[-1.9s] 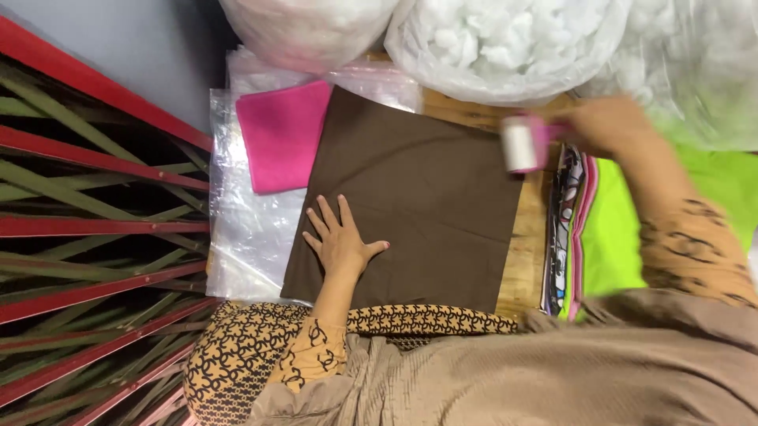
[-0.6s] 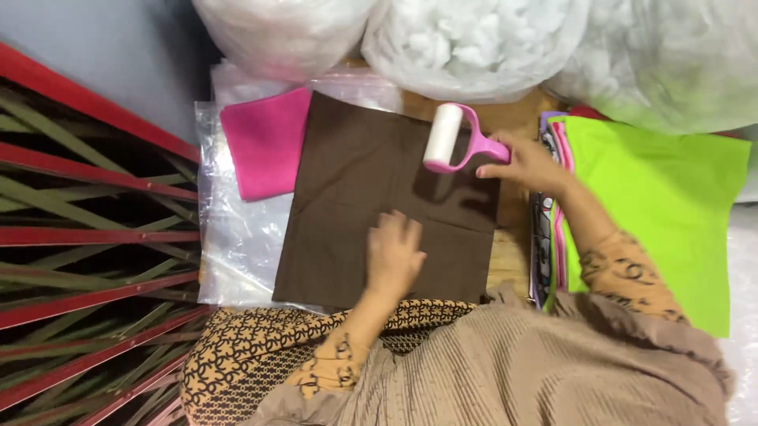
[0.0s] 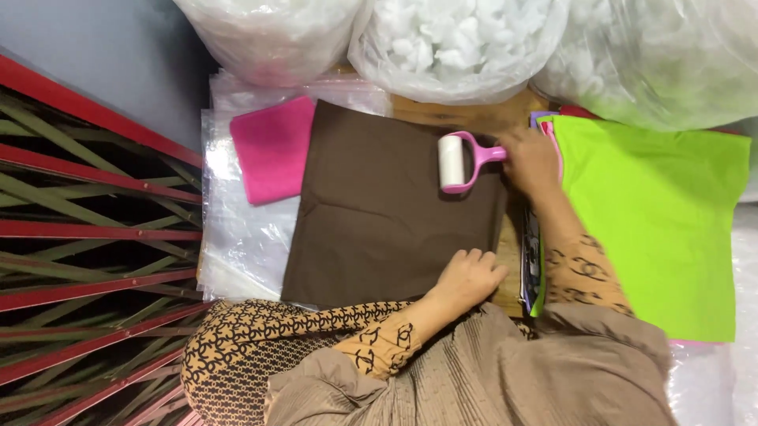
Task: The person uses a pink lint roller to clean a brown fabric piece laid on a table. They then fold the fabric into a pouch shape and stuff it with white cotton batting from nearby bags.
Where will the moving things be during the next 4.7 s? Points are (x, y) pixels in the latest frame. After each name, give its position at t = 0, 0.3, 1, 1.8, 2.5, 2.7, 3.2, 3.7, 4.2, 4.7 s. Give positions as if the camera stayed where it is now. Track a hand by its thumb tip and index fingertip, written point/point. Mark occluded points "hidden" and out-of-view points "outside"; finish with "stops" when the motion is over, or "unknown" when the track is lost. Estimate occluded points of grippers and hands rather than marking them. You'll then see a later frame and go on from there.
pink lint roller: (467, 161) (491, 159) (402, 138) (367, 190) (349, 103) (324, 201) (318, 210) (324, 134) (356, 129) (466, 150)
brown fabric cushion cover: (397, 207) (423, 215) (416, 211) (409, 235) (400, 210) (402, 217) (403, 218) (400, 213) (395, 208) (390, 216)
left hand: (496, 268)/(492, 274) (460, 270)/(457, 257) (356, 229)/(315, 214) (364, 301)/(360, 249) (368, 295)/(359, 245) (368, 296)/(359, 247) (369, 301)/(360, 250) (360, 256)/(340, 240) (318, 196)/(309, 180) (294, 171)/(305, 148)
right hand: (507, 155)/(500, 144) (524, 170)/(521, 148) (415, 136)/(420, 113) (378, 163)/(375, 160) (357, 102)/(343, 103) (339, 160)/(336, 168) (334, 181)/(327, 181) (339, 120)/(345, 117) (373, 123)/(378, 112) (481, 152)/(484, 141)

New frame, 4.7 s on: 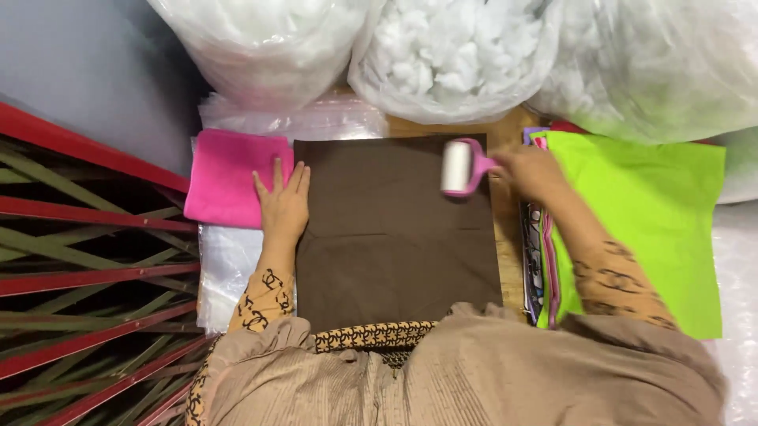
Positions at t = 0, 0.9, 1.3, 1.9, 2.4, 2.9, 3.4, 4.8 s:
pink lint roller: (470, 167) (414, 278) (522, 301) (522, 312) (437, 234) (362, 170) (497, 165) (403, 142)
left hand: (296, 194)/(306, 170) (347, 262)/(327, 240) (349, 275)/(329, 251) (352, 276)/(331, 252) (358, 249)/(345, 223) (326, 182)/(318, 156) (316, 179)/(309, 157) (366, 233)/(315, 187)
right hand: (486, 169)/(487, 157) (436, 283)/(439, 271) (534, 310)/(533, 299) (541, 321)/(543, 307) (454, 239)/(457, 227) (381, 176)/(389, 168) (514, 167)/(520, 156) (405, 125)/(410, 123)

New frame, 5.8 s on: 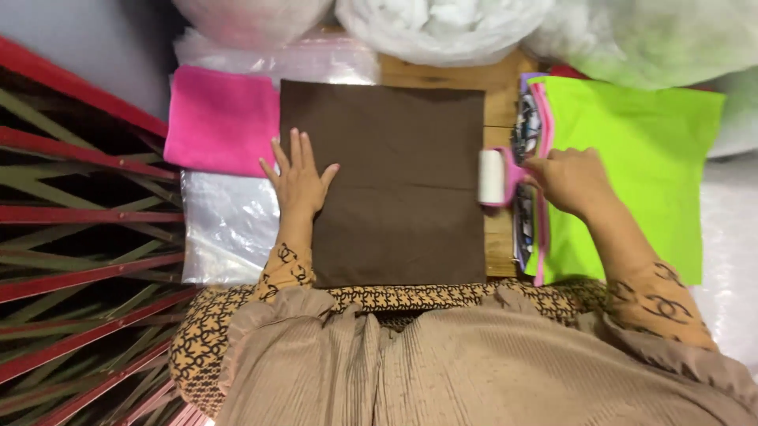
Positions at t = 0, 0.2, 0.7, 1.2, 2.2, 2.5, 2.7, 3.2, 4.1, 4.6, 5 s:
pink lint roller: (505, 176) (438, 214) (499, 249) (503, 274) (507, 153) (502, 95) (499, 85) (503, 94) stops
brown fabric cushion cover: (386, 185) (386, 185) (386, 185) (386, 185) (386, 185) (386, 185) (386, 185) (387, 175) (407, 173) stops
left hand: (337, 165)/(303, 135) (343, 193)/(313, 168) (348, 242)/(323, 214) (350, 267)/(329, 229) (370, 253)/(357, 216) (343, 283)/(340, 260) (341, 285)/(340, 250) (338, 287)/(334, 262) (368, 233)/(358, 193) (412, 243)/(414, 227) (419, 240)/(419, 237)
right hand: (516, 178)/(518, 168) (461, 220)/(467, 209) (514, 264)/(521, 254) (511, 280)/(513, 268) (507, 192)/(518, 171) (491, 129)/(504, 115) (488, 115)/(506, 95) (393, 280)/(395, 264) (473, 192)/(474, 185) (431, 239)/(427, 232) (431, 244)/(431, 233)

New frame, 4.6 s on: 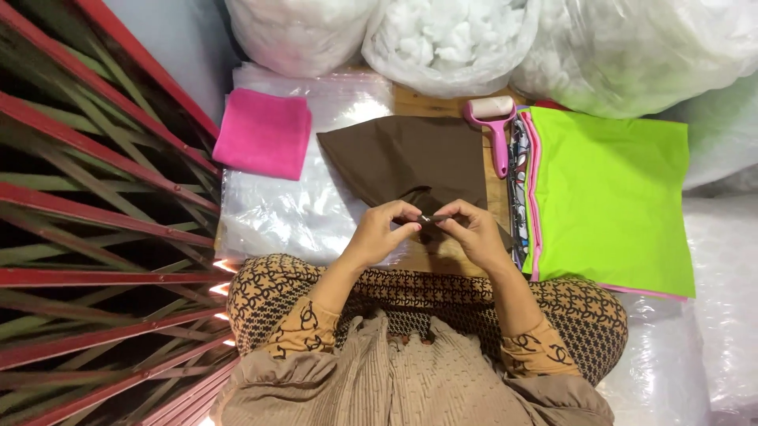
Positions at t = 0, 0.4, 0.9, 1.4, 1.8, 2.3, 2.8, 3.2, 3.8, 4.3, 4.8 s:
brown fabric cushion cover: (417, 172) (418, 171) (434, 175) (448, 189) (445, 186) (443, 187) (505, 112) (424, 177) (439, 184) (437, 185) (444, 197)
left hand: (418, 226)/(420, 211) (424, 223)/(425, 220) (361, 171)/(360, 174) (340, 155)/(332, 157) (354, 168)/(352, 151) (358, 169)/(356, 169) (289, 96)/(323, 36) (351, 216)/(359, 217) (374, 177)/(376, 151) (365, 162)/(382, 159) (386, 213)/(388, 193)
right hand: (435, 223)/(431, 215) (434, 225)/(434, 215) (513, 181)/(514, 176) (556, 164)/(562, 153) (517, 191)/(519, 170) (510, 189)/(518, 171) (705, 130)/(714, 87) (534, 213)/(526, 202) (528, 179)/(505, 172) (513, 198)/(495, 175) (533, 171)/(512, 167)

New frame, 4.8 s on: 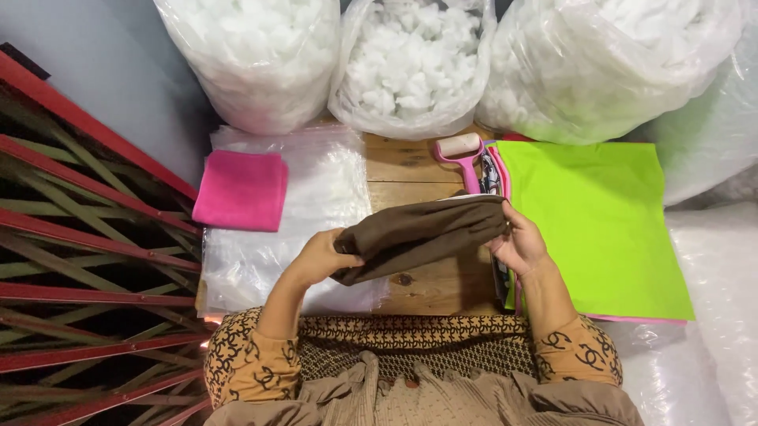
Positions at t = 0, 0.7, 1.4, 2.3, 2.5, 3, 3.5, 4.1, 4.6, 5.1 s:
brown fabric cushion cover: (420, 237) (402, 234) (398, 232) (410, 230) (425, 233) (404, 225) (425, 216) (413, 224) (413, 231) (412, 234)
left hand: (359, 260)/(362, 239) (327, 225)/(337, 211) (324, 213)/(341, 212) (337, 218)/(355, 216) (373, 246)/(362, 222) (330, 208)/(348, 203) (339, 218)/(343, 206) (341, 234)/(351, 207) (360, 245)/(360, 217) (354, 252)/(368, 230)
right hand: (504, 204)/(484, 202) (483, 225)/(475, 217) (468, 229)/(466, 224) (480, 233)/(473, 218) (484, 231)/(488, 214) (478, 231)/(468, 216) (511, 210)/(500, 194) (474, 250)/(476, 229) (464, 234)/(463, 218) (449, 260)/(451, 226)

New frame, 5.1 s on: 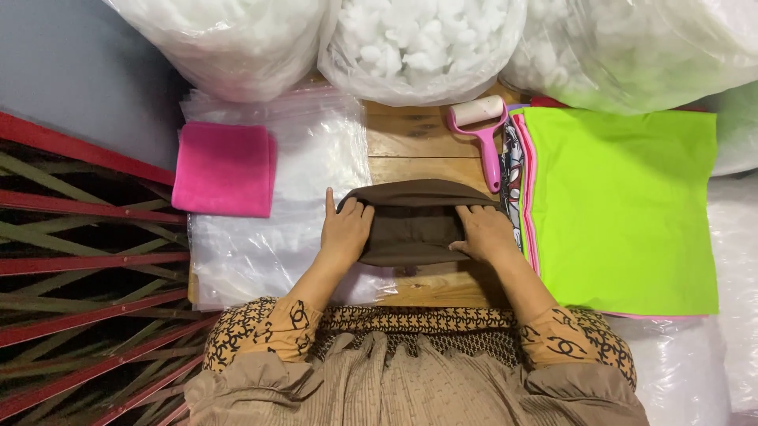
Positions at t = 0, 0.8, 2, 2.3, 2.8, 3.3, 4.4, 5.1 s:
clump of white cotton batting: hidden hidden hidden hidden hidden (442, 13) (412, 204) (441, 17)
left hand: (351, 239)/(367, 213) (363, 201)/(366, 197) (371, 259)/(364, 204) (386, 244)/(373, 197) (415, 72)/(408, 24) outside (380, 216)/(387, 207) (395, 23)/outside
right hand: (455, 248)/(459, 209) (443, 217)/(437, 205) (444, 260)/(447, 206) (438, 251)/(437, 197) (456, 57)/(466, 11) (459, 10)/outside (442, 215)/(438, 197) (468, 7)/outside

